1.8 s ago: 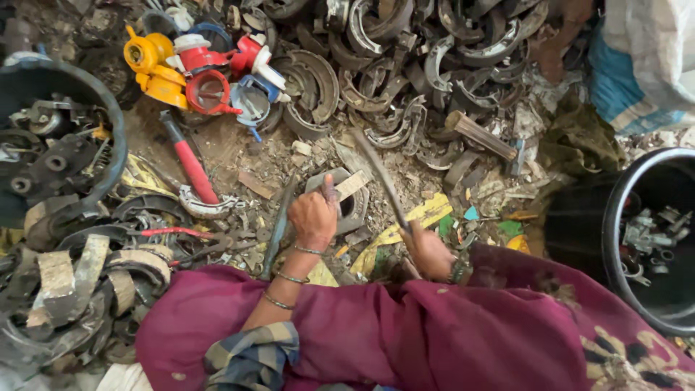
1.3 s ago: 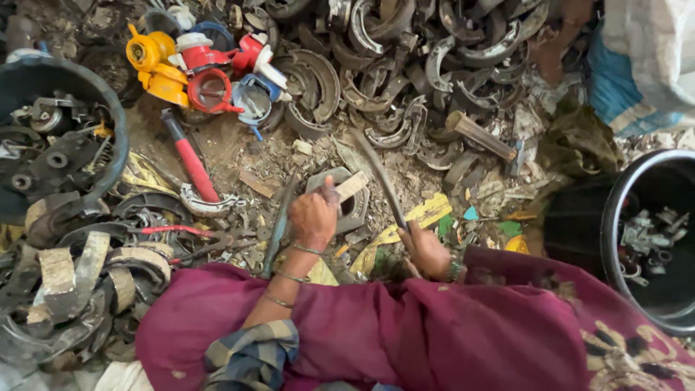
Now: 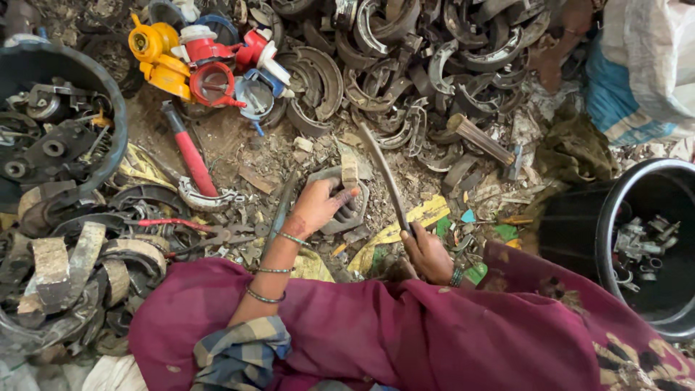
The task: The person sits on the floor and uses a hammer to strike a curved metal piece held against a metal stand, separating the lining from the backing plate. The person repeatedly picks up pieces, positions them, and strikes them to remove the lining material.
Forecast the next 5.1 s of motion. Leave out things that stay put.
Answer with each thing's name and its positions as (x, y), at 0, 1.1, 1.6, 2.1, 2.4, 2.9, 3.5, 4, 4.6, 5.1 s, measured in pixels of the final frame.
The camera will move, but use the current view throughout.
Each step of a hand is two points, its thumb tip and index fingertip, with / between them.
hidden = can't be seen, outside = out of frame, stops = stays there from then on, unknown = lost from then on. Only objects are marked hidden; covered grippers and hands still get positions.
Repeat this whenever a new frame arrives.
curved metal chopping blade: (387, 179) (476, 185) (527, 208) (516, 224) (450, 149) (474, 153) (443, 188) (384, 178) (425, 146) (418, 145)
curved brake shoe with tan lining: (350, 174) (357, 178) (360, 181) (362, 179) (361, 177) (364, 177) (366, 177) (365, 175) (363, 175) (357, 173)
left hand: (356, 191)/(355, 197) (351, 190)/(350, 187) (353, 193)/(353, 190) (357, 195)/(355, 191) (354, 191)/(354, 188) (356, 190)/(357, 187) (357, 191)/(357, 187) (355, 188)/(356, 185) (350, 186)/(351, 184) (342, 186)/(345, 179)
right hand: (405, 235)/(409, 233) (425, 231)/(422, 220) (453, 230)/(439, 227) (426, 219)/(435, 210) (436, 228)/(432, 221) (446, 226)/(442, 219) (422, 219)/(428, 216) (412, 228)/(418, 221) (433, 215)/(434, 215) (426, 221)/(429, 217)

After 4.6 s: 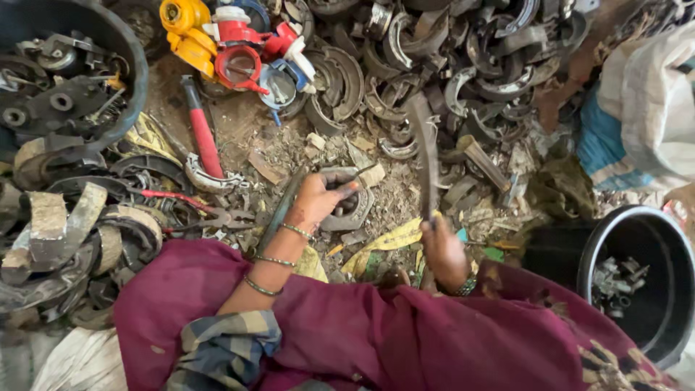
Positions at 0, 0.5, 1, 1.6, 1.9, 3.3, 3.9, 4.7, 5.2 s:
curved metal chopping blade: (428, 157) (421, 156) (403, 181) (384, 175) (512, 182) (490, 207) (385, 202) (386, 206) (388, 207)
curved brake shoe with tan lining: (368, 177) (362, 175) (357, 170) (356, 176) (364, 178) (363, 180) (355, 169) (342, 160) (342, 146)
left hand: (355, 185)/(355, 184) (346, 185)/(350, 179) (340, 178)/(344, 174) (355, 186)/(357, 184) (356, 188)/(357, 185) (352, 187)/(353, 187) (340, 175)/(344, 170) (339, 187)/(318, 165) (326, 170)/(310, 154)
right hand: (428, 223)/(429, 224) (421, 229)/(423, 226) (402, 241)/(411, 233) (409, 231)/(416, 230) (436, 229)/(436, 220) (420, 232)/(429, 224) (400, 253)/(407, 253) (393, 268)/(396, 250) (395, 264)/(398, 250)

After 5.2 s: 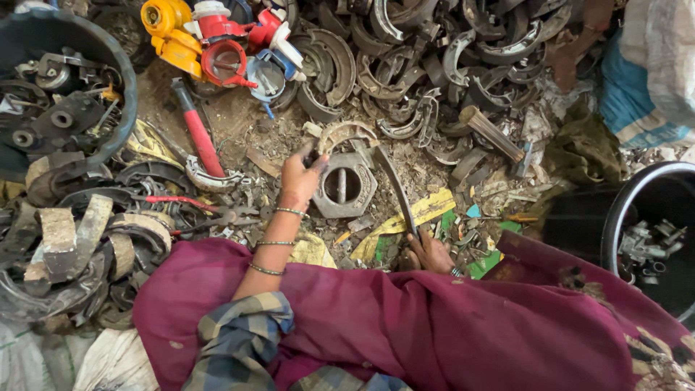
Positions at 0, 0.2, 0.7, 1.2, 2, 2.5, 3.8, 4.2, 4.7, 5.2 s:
curved metal chopping blade: (397, 191) (396, 190) (397, 191) (396, 188) (410, 138) (410, 153) (477, 197) (465, 120) (394, 146) (436, 150)
curved brake shoe with tan lining: (344, 131) (325, 147) (334, 152) (340, 167) (347, 176) (348, 175) (345, 177) (339, 174) (342, 178) (364, 182)
left hand: (329, 158)/(312, 142) (309, 173)/(305, 148) (329, 170)/(317, 157) (327, 186)/(316, 182) (325, 183)/(322, 188) (328, 190)/(323, 189) (327, 192)/(321, 192) (321, 188)/(317, 190) (323, 187)/(318, 188) (373, 199)/(353, 167)
right hand: (408, 248)/(411, 234) (407, 250)/(411, 234) (408, 251)/(411, 234) (409, 247)/(412, 235) (414, 203)/(425, 190) (414, 206)/(416, 202) (417, 213)/(418, 202) (431, 206)/(433, 198) (410, 217)/(416, 206) (428, 219)/(424, 214)

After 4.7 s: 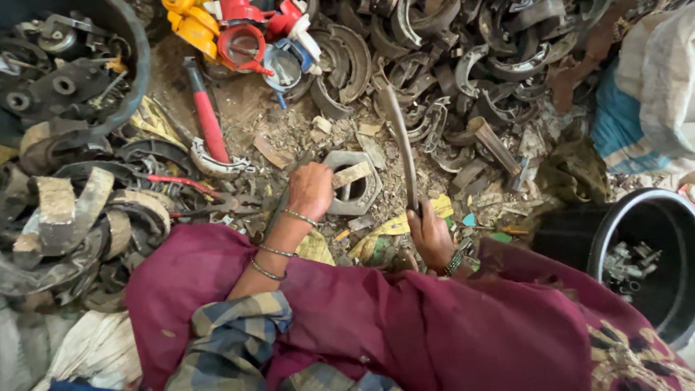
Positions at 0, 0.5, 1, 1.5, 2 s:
curved metal chopping blade: (404, 149) (446, 157) (413, 159) (420, 154) (431, 142)
curved brake shoe with tan lining: (350, 175) (372, 180) (379, 184) stops
left hand: (330, 182)/(325, 182) (380, 198)/(362, 165) (384, 203)/(372, 189) (373, 199)/(366, 188) (368, 203)/(364, 198)
right hand: (412, 219)/(418, 210) (431, 223)/(427, 218) (421, 226)/(421, 220) (425, 222)/(426, 219) (426, 215)/(425, 214)

